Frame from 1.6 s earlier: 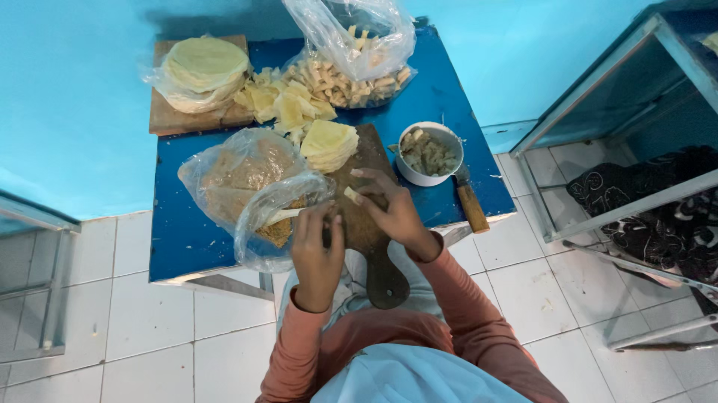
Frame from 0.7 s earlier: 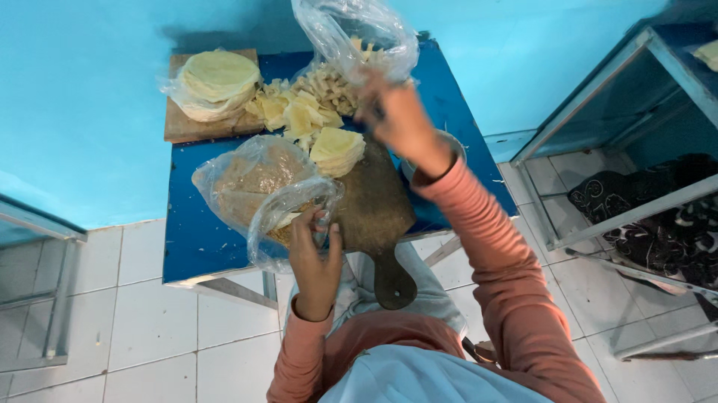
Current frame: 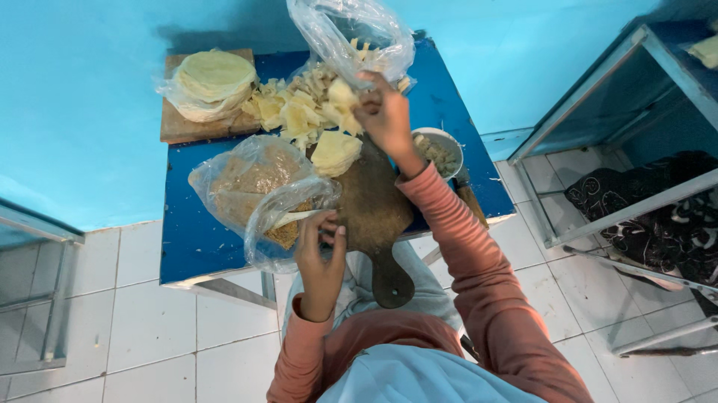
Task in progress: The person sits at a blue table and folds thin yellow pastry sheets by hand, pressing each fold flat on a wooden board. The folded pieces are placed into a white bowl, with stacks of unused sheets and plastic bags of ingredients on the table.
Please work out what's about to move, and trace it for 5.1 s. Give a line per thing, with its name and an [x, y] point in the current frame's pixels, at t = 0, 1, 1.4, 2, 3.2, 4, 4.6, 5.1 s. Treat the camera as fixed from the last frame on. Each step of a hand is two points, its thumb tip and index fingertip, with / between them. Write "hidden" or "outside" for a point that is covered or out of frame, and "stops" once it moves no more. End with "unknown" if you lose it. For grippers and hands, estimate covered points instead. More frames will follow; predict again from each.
small bunch of yellow pastry sheets: [342, 95] [354, 223] [344, 233] [349, 234] [343, 240] [336, 240] [340, 235] [340, 235]
thin yellow pastry sheet: hidden hidden [373, 169] [363, 183] stops
thin yellow pastry sheet: hidden hidden hidden hidden [389, 189] [362, 187] [369, 193] [369, 193]
left hand: [341, 229]/[335, 215] [344, 238]/[354, 231] [331, 247]/[341, 253] [334, 253]/[352, 251] [334, 249]/[338, 250] [328, 252]/[333, 255] [328, 256]/[339, 253] [341, 254]/[345, 244]
right hand: [354, 109]/[360, 73] [378, 223]/[383, 197] [380, 186]/[378, 170] [351, 258]/[354, 230] [406, 187]/[409, 175] [370, 200]/[371, 190] [360, 248]/[363, 225] [356, 244]/[356, 224]

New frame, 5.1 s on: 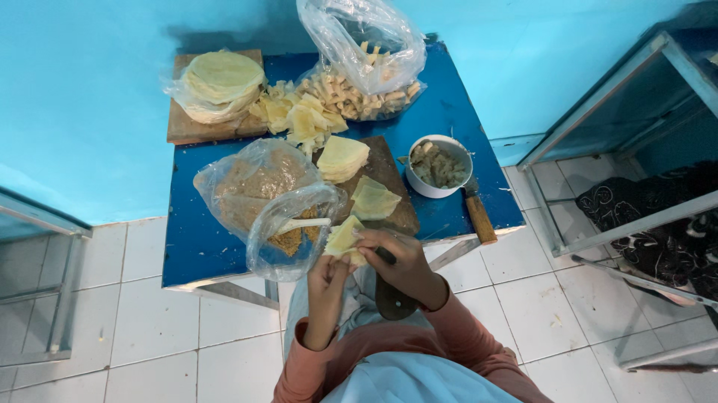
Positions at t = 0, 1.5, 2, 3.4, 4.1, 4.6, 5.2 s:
thin yellow pastry sheet: hidden hidden hidden [387, 203] [372, 217] stops
left hand: [345, 260]/[350, 249] [333, 256]/[334, 266] [332, 255]/[336, 262] [333, 259]/[336, 255] [332, 260]/[333, 245] [350, 266]/[354, 255] [352, 258]/[352, 268]
right hand: [360, 251]/[361, 231] [398, 217]/[385, 198] [375, 198]/[362, 176] [405, 198]/[405, 182] [383, 240]/[379, 223] [361, 262]/[359, 241] [363, 259]/[364, 235]

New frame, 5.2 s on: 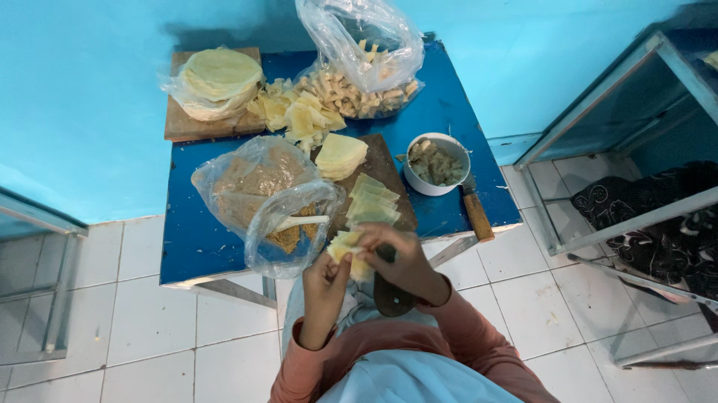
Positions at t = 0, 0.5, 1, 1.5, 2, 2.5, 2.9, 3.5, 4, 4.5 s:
small bunch of yellow pastry sheets: [350, 251] [336, 248] [340, 245] [352, 246] [359, 254] [344, 253] [335, 251] [362, 228] hidden hidden
thin yellow pastry sheet: [352, 237] [367, 221] [373, 223] [373, 223] hidden hidden hidden hidden hidden hidden
thin yellow pastry sheet: hidden hidden hidden hidden [357, 241] [386, 212] [376, 231] stops
left hand: [350, 256]/[350, 266] [329, 255]/[331, 260] [330, 258]/[335, 249] [352, 268]/[358, 250] [359, 263]/[361, 251] [341, 253]/[342, 248] [331, 256]/[332, 254] [348, 246]/[343, 223] [349, 252]/[338, 225] [354, 255]/[352, 233]
right hand: [361, 256]/[363, 232] [385, 230]/[381, 214] [389, 243]/[383, 224] [363, 263]/[363, 239] [369, 251]/[366, 225] [395, 212]/[404, 189] [389, 240]/[382, 229] [372, 223]/[369, 179] [361, 121]/[356, 85] [437, 212]/[428, 169]

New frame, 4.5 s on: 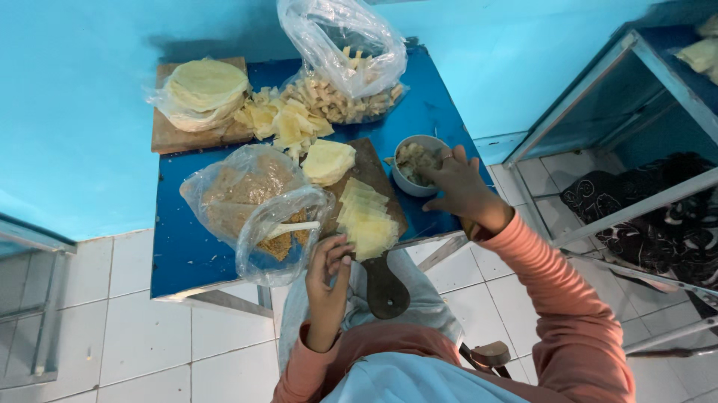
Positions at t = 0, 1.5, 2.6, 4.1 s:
left hand: [348, 259]/[344, 238] [344, 262]/[340, 241] [346, 261]/[343, 240] [368, 263]/[365, 241]
right hand: [428, 213]/[417, 171] [429, 203]/[436, 173] [444, 204]/[448, 183] [392, 236]/[367, 225]

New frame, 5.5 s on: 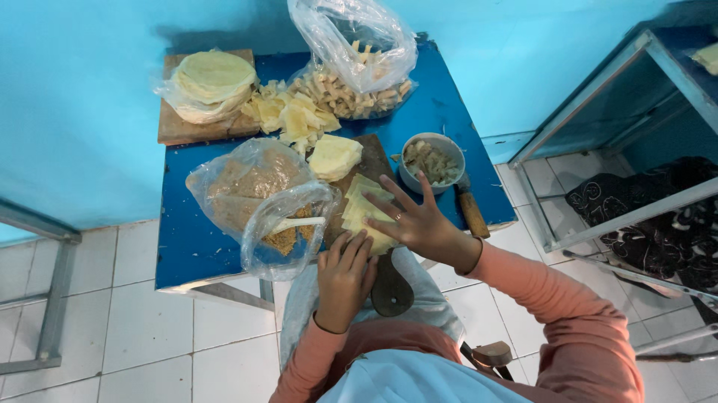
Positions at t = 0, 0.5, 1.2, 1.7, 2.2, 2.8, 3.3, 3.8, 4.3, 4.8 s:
left hand: [372, 259]/[369, 238] [372, 259]/[368, 237] [370, 252]/[361, 227] [365, 240]/[357, 217] [367, 239]/[359, 214] [365, 231]/[355, 204] stops
right hand: [393, 229]/[367, 221] [390, 217]/[378, 205] [384, 216]/[368, 206] [392, 209]/[374, 208] [387, 220]/[367, 205] [382, 214]/[366, 200] [385, 208]/[365, 201] [384, 202]/[362, 188] [382, 204]/[365, 193] [381, 191]/[360, 175]

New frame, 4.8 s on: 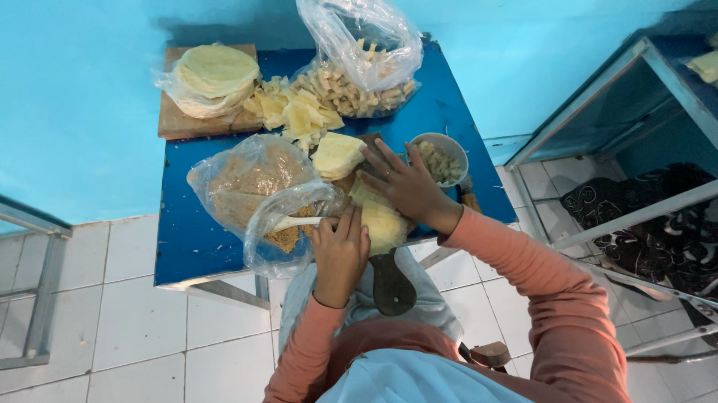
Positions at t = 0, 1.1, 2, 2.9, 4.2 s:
left hand: [365, 232]/[358, 206] [365, 230]/[358, 205] [361, 227]/[356, 201] [359, 225]/[355, 202] [361, 205]/[355, 188]
right hand: [382, 190]/[362, 174] [385, 198]/[362, 180] [378, 186]/[357, 170] [371, 168]/[359, 166] [380, 175]/[368, 156]

